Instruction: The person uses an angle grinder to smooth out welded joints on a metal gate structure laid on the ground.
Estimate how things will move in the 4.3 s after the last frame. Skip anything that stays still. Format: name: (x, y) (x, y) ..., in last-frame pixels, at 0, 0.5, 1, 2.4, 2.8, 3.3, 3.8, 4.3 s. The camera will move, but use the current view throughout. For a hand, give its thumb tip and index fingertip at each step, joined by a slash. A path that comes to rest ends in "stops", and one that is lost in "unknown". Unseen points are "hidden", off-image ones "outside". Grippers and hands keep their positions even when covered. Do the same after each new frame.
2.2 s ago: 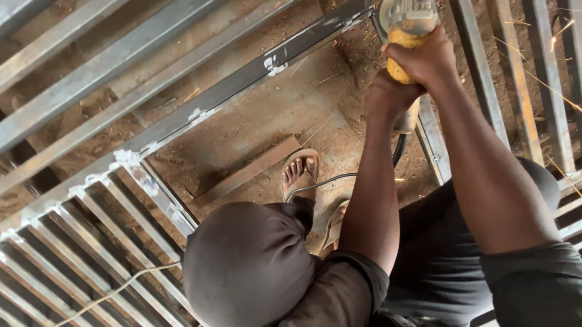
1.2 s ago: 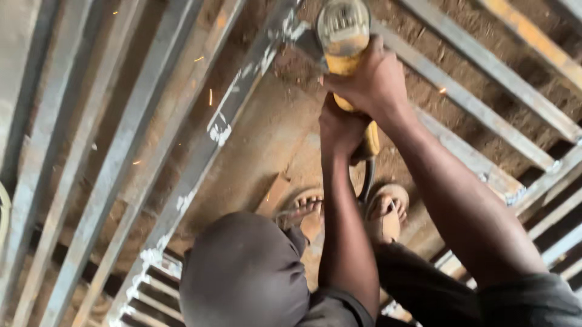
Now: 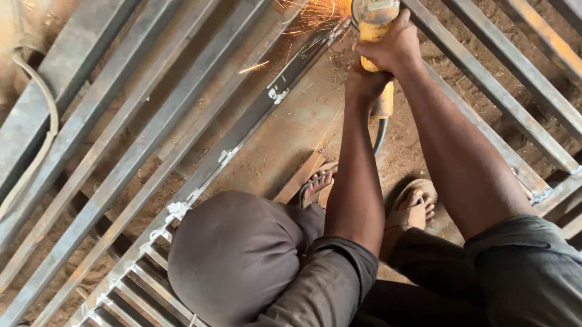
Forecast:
yellow corded angle grinder: (376, 50) (382, 46) (383, 43) (391, 41) (399, 44) (398, 43) (406, 48) (412, 46)
left hand: (396, 72)/(377, 62) (399, 72)/(387, 63) (402, 70)/(393, 60) (414, 65)/(401, 61) (419, 71)/(405, 62) (417, 70)/(408, 61) (426, 76)/(408, 72) (440, 71)/(417, 75)
right hand: (356, 47)/(396, 16) (363, 47)/(405, 16) (366, 44)/(409, 10) (376, 41)/(416, 12) (382, 39)/(425, 11) (388, 39)/(434, 10) (391, 45)/(433, 21) (394, 43)/(418, 41)

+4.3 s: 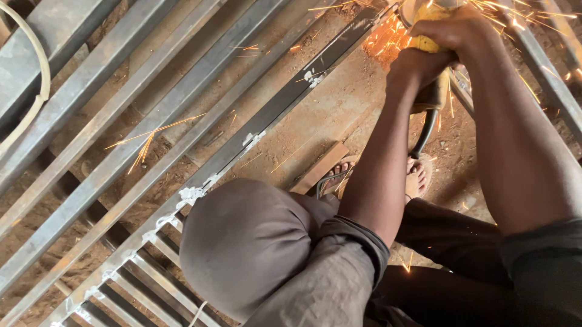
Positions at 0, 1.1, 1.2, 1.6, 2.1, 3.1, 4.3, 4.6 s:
yellow corded angle grinder: (430, 38) (430, 44) (431, 40) (426, 40) (424, 42) (426, 32) (433, 64) (446, 95)
left hand: (460, 65)/(432, 68) (456, 70)/(431, 75) (453, 67)/(428, 70) (446, 68)/(429, 72) (446, 73)/(424, 74) (457, 59)/(436, 61) (452, 84)/(433, 81) (453, 126)/(436, 114)
right hand: (413, 34)/(436, 33) (418, 34)/(440, 25) (416, 32)/(435, 22) (408, 37)/(457, 13) (408, 38)/(440, 17) (410, 27)/(430, 22) (418, 58)/(466, 40) (429, 85)/(473, 80)

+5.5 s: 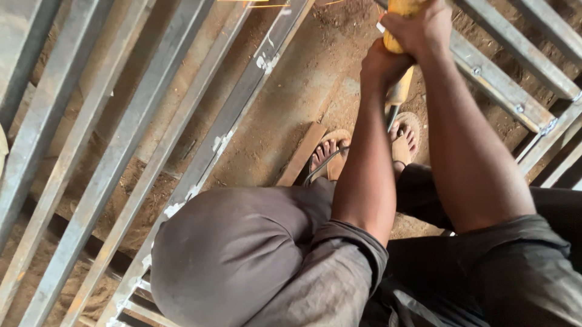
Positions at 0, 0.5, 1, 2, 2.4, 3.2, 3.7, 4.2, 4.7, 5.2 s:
yellow corded angle grinder: (400, 30) (400, 30) (396, 32) (402, 33) (385, 55) (400, 88) (404, 87) (398, 83) (394, 75) (387, 77)
left hand: (421, 58)/(400, 46) (421, 57)/(400, 46) (419, 54)/(399, 46) (423, 52)/(405, 46) (409, 73)/(384, 62) (416, 118)/(390, 97) (419, 117)/(400, 92) (418, 115)/(402, 98) (411, 108)/(388, 92) (403, 105)/(393, 88)
right hand: (386, 18)/(414, 7) (386, 18)/(407, 7) (379, 19)/(401, 11) (382, 21)/(401, 16) (371, 45)/(405, 18) (378, 84)/(423, 64) (389, 76)/(436, 49) (382, 73)/(434, 44) (375, 62)/(424, 32) (375, 63)/(425, 35)

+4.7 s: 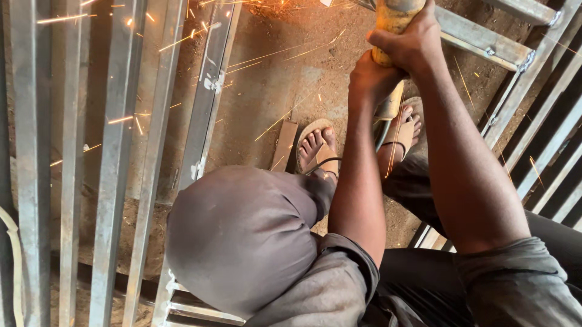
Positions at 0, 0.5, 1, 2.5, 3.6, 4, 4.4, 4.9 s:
yellow corded angle grinder: (393, 44) (386, 48) (379, 35) (392, 52) (391, 60) (399, 53) (417, 37) (418, 20)
left hand: (412, 70)/(388, 61) (405, 71)/(393, 59) (398, 64)/(382, 54) (405, 82)/(394, 66) (405, 85)/(392, 69) (414, 81)/(403, 66) (432, 66)/(414, 56) (426, 53)/(408, 43)
right hand: (373, 33)/(415, 0) (373, 36)/(417, 4) (364, 30)/outside (380, 44)/(416, 23) (375, 50)/(415, 24) (384, 47)/(430, 17) (404, 32)/(449, 6) (402, 11)/outside

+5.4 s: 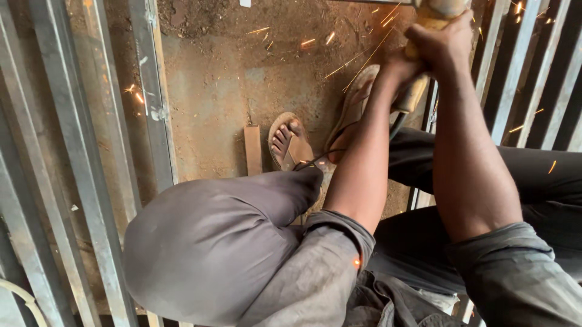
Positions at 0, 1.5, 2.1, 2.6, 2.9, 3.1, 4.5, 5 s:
yellow corded angle grinder: (424, 40) (440, 60) (444, 80) (428, 70) (345, 18) (339, 12) (380, 16) (378, 16)
left hand: (431, 67)/(415, 58) (459, 89)/(427, 86) (464, 102)/(438, 97) (445, 99)/(420, 80) (371, 33)/(345, 26) (367, 21)/(341, 16) (401, 40)/(384, 48) (400, 38)/(386, 39)
right hand: (412, 31)/(459, 6) (425, 50)/(436, 40) (432, 72)/(446, 76) (409, 62)/(460, 41) (324, 14)/outside (323, 13)/outside (359, 13)/(387, 1) (357, 13)/outside

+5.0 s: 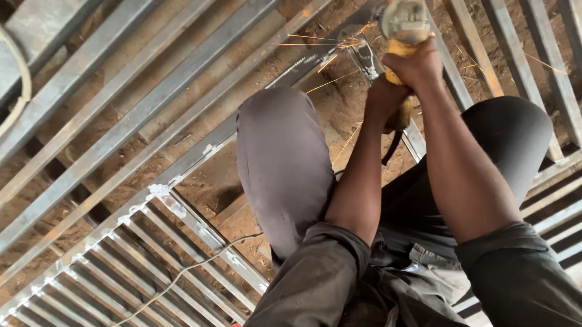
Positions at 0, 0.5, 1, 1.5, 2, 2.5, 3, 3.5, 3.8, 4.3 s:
yellow corded angle grinder: (402, 62) (399, 56) (407, 47) (399, 45) (403, 26) (411, 25) (404, 24) (404, 23) (406, 23) (408, 25)
left hand: (417, 90)/(404, 80) (417, 79)/(400, 72) (418, 72)/(406, 68) (410, 71)/(397, 69) (415, 62)/(387, 38) (426, 52)/(393, 30) (425, 49)/(393, 30) (428, 49)/(394, 32) (428, 50)/(395, 32) (431, 54)/(396, 36)
right hand: (384, 57)/(419, 40) (384, 52)/(422, 30) (392, 43)/(436, 21) (383, 43)/(427, 21) (384, 26)/(420, 21) (389, 24)/(418, 11) (384, 24)/(419, 10) (386, 23)/(415, 6) (387, 22)/(419, 3) (387, 29)/(424, 5)

